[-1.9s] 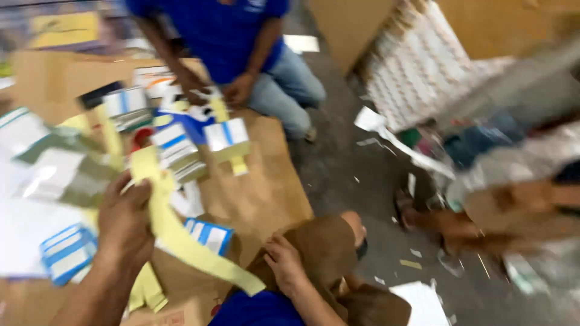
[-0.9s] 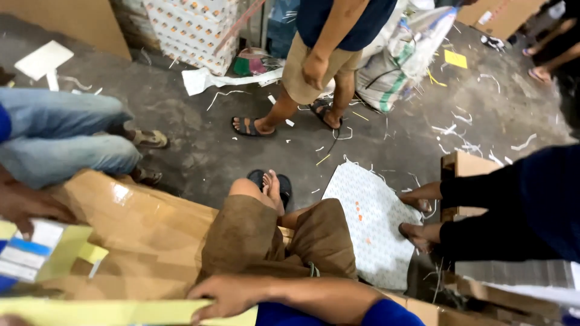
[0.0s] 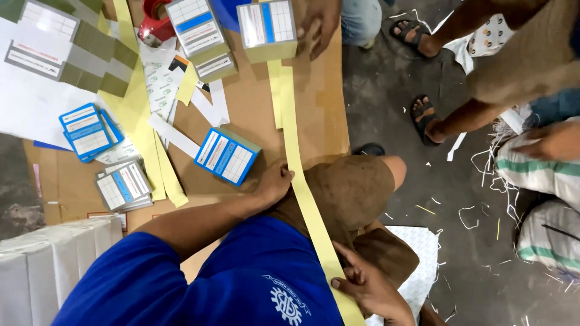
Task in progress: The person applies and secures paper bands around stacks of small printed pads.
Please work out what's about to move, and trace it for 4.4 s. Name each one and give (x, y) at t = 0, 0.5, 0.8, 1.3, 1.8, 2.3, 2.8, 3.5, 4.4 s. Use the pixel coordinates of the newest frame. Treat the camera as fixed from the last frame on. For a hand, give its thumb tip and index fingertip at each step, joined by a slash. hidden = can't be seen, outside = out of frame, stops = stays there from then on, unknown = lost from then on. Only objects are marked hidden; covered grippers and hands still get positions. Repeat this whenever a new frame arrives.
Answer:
long yellow paper strip: (306, 204) (304, 208) (297, 208) (294, 202) (274, 219) (299, 222) (313, 199) (316, 194) (316, 194)
left hand: (293, 171)/(291, 164) (292, 174)/(293, 171) (297, 180)/(301, 179) (298, 175)/(299, 176) (295, 169)/(298, 172) (299, 167)/(304, 168) (294, 168)/(292, 169) (282, 174)/(279, 172) (282, 175)/(281, 173)
right hand: (331, 281)/(328, 243) (323, 231)/(323, 203) (321, 219)/(323, 196) (322, 225)/(322, 202) (305, 221)/(305, 195) (315, 215)/(314, 186) (353, 224)/(320, 230) (356, 169)/(344, 163) (371, 177)/(358, 168)

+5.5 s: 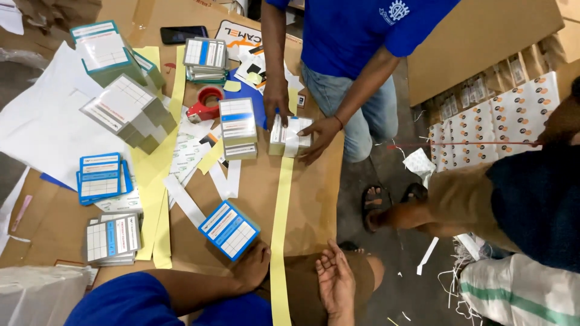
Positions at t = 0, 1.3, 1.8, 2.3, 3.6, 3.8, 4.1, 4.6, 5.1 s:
thick stack of blue-bordered pads: (229, 231) (229, 231) (229, 231) (245, 221) (246, 240) (246, 240) (245, 243) (285, 213) (296, 204)
left hand: (269, 250)/(267, 250) (244, 258)/(248, 267) (200, 202)/(198, 201) (236, 218)/(235, 207) (240, 240)/(231, 216) (242, 242)/(235, 220) (238, 245)/(232, 222) (272, 234)/(271, 191) (282, 225)/(277, 177)
right hand: (340, 254)/(332, 242) (354, 247)/(341, 236) (271, 235)/(275, 225) (248, 233)/(257, 217) (252, 251)/(261, 228) (252, 252)/(259, 230) (253, 252)/(260, 231) (287, 241)/(306, 197) (297, 226)/(320, 187)

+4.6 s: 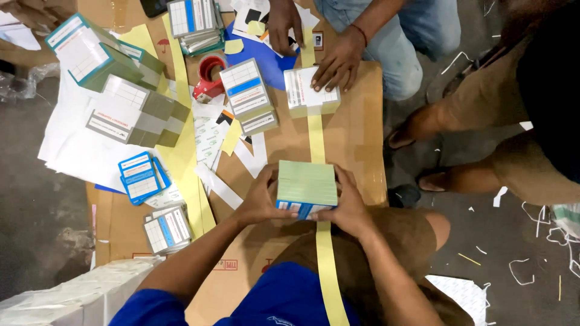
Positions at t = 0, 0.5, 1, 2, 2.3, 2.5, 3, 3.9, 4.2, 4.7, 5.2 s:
thick stack of blue-bordered pads: (306, 188) (317, 174) (319, 177) (316, 175) (316, 174) (315, 175) (314, 174) (315, 171) stops
left hand: (294, 215)/(286, 167) (308, 198)/(292, 148) (323, 216)/(324, 156) (311, 190)/(323, 153) (311, 190)/(321, 153) (310, 187)/(320, 152) (315, 192)/(320, 153) (319, 191)/(321, 150) (312, 187)/(318, 150) (307, 182)/(319, 147) (311, 182)/(318, 146)
right hand: (312, 219)/(328, 166) (324, 198)/(342, 151) (323, 199)/(341, 152) (317, 198)/(347, 154) (317, 198)/(346, 154) (324, 198)/(351, 156) (314, 202)/(326, 169) (244, 261)/(205, 246) (325, 219)/(339, 148) (328, 201)/(348, 155) (324, 192)/(344, 147)

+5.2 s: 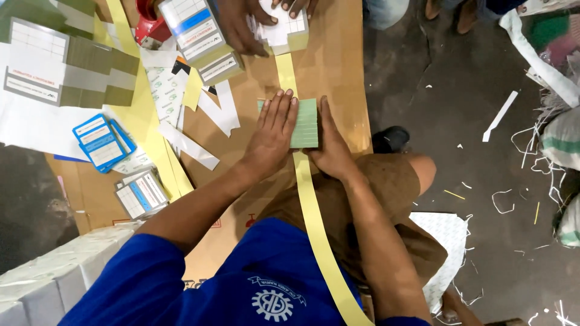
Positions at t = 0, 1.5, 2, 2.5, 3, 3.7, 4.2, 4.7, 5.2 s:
long yellow paper strip: (305, 186) (305, 186) (305, 186) (305, 186) (305, 186) (305, 186) (330, 187) (306, 168) (304, 166)
thick stack of blue-bordered pads: (291, 124) (293, 127) (293, 122) (298, 116) (278, 77) (283, 117) (239, 82) (262, 108) (272, 134)
left hand: (289, 141)/(292, 99) (278, 152)/(263, 105) (279, 156)/(263, 105) (283, 144)/(270, 103) (257, 114)/(245, 55) (264, 134)/(275, 124) (224, 109)/(232, 97) (244, 127)/(253, 114) (255, 151)/(261, 134)
right hand: (305, 149)/(324, 98) (305, 154)/(316, 98) (308, 151)/(318, 91) (314, 125)/(323, 83) (301, 90)/(315, 21) (320, 119)/(332, 107) (317, 164)/(314, 166) (308, 124)/(308, 121) (315, 162)/(322, 155)

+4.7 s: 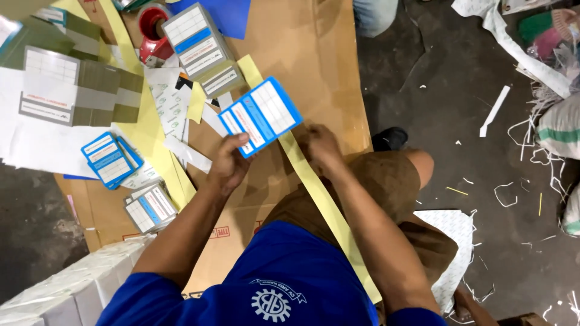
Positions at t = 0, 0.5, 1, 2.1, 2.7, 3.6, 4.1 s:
long yellow paper strip: (305, 172) (302, 169) (293, 161) (300, 159) (300, 163) stops
thick stack of blue-bordered pads: (260, 117) (271, 141) (269, 138) (276, 135) (285, 132) (292, 133) (289, 136)
left hand: (243, 136)/(252, 124) (255, 159)/(261, 143) (254, 157)/(260, 139) (260, 148)/(266, 135) (270, 143)/(276, 131) (278, 145)/(276, 132) (276, 146)/(273, 141)
right hand: (305, 131)/(306, 127) (314, 167)/(321, 160) (304, 151)/(304, 144) (301, 165)/(304, 158) (301, 168)/(307, 159) stops

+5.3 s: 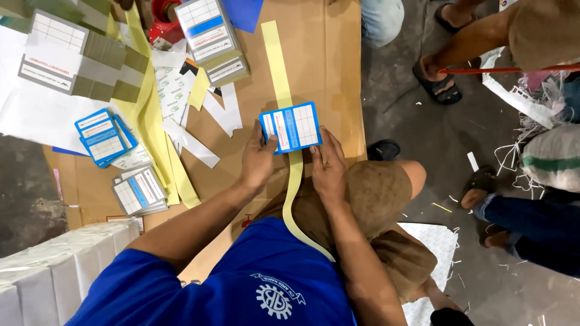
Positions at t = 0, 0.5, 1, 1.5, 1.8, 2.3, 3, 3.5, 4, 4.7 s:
long yellow paper strip: (295, 157) (295, 157) (295, 157) (297, 160) (301, 161) (304, 167) (306, 171) (307, 171) (310, 172) (316, 186)
left hand: (274, 135)/(260, 118) (276, 143)/(258, 117) (275, 90)/(277, 70) (277, 40)/(272, 26) (287, 51)/(285, 46) (302, 150)/(306, 144) (299, 162)/(308, 155) (297, 158)/(306, 150) (297, 167)/(309, 158) (320, 179)/(319, 174)
right hand: (314, 147)/(322, 127) (314, 146)/(322, 126) (310, 174)/(313, 164) (300, 185)/(302, 184) (306, 181)/(308, 178) (308, 180)/(307, 175) (312, 180)/(311, 175) (311, 164)/(315, 157) (316, 177)/(321, 165) (324, 183)/(330, 174)

